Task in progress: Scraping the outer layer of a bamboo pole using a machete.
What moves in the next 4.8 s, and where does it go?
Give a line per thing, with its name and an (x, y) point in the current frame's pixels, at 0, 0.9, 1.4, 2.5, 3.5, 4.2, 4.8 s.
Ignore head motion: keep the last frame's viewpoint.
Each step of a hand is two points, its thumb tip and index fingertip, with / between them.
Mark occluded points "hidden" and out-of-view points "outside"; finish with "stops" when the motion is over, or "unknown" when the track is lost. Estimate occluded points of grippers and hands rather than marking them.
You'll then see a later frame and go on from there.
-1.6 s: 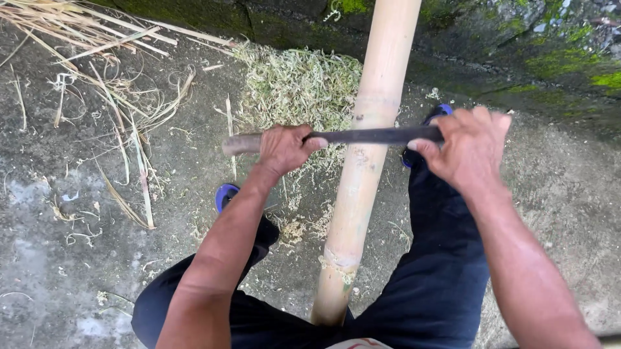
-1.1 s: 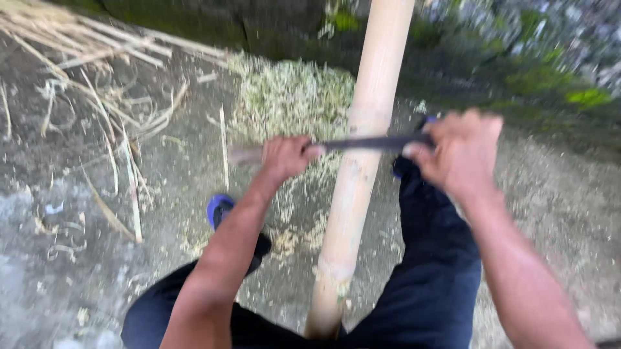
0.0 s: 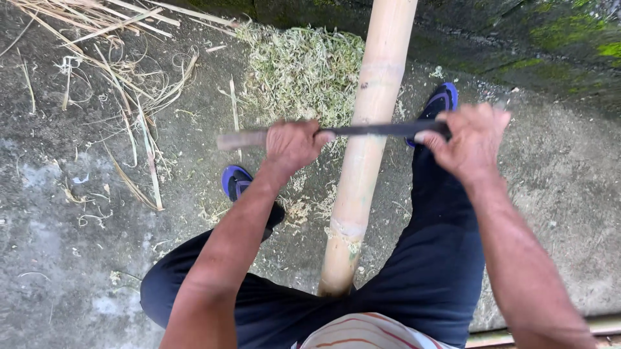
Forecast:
machete with dark blade and wooden handle: (351, 131) (339, 99) (333, 157) (348, 137) (329, 194) (336, 179) (338, 153)
left hand: (335, 137)/(308, 150) (316, 112)/(292, 120) (311, 158)/(287, 166) (322, 151)/(298, 159) (318, 190)/(294, 190) (325, 179)/(298, 186) (326, 159)/(298, 170)
right hand: (413, 145)/(438, 131) (398, 106)/(420, 95) (390, 166)/(411, 149) (398, 154)/(427, 138) (390, 196)/(411, 182) (398, 188)/(418, 172) (403, 165)/(421, 153)

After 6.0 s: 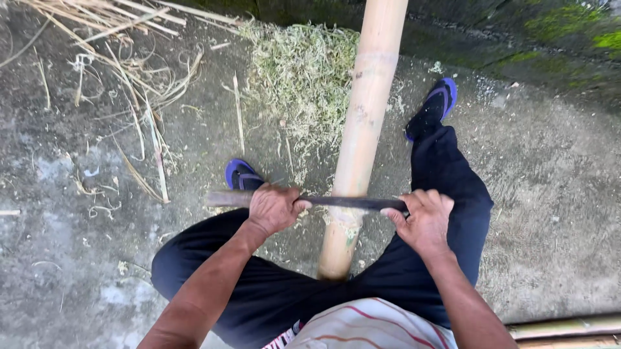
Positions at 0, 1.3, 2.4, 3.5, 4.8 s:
machete with dark blade and wooden handle: (326, 201) (330, 189) (352, 155) (360, 86) (350, 54)
left hand: (314, 200)/(294, 198) (312, 205)/(306, 193) (291, 124)/(288, 125) (294, 73)/(295, 84) (283, 67)/(279, 72)
right hand: (383, 210)/(402, 197) (401, 197)/(417, 189) (449, 137)/(444, 112) (459, 87)/(451, 70) (446, 58)/(441, 46)

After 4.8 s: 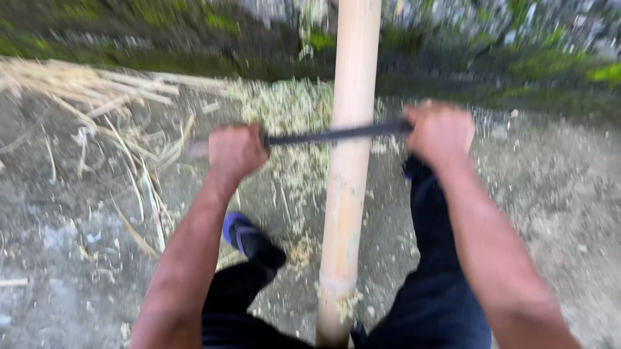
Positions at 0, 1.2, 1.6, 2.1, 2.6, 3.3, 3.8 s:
machete with dark blade and wooden handle: (320, 136) (331, 143) (322, 130) (197, 145) (173, 189) (176, 200) (209, 183)
left hand: (259, 152)/(257, 156) (273, 163)/(278, 164) (265, 140)/(262, 143) (240, 246)/(230, 245) (238, 254)/(232, 252) (241, 262)/(235, 260) (249, 256)/(250, 255)
right hand: (412, 131)/(405, 121) (417, 129)/(419, 131) (420, 117)/(410, 110) (335, 167)/(331, 137) (319, 335)/(316, 305) (324, 283)/(358, 255) (326, 153)/(378, 124)

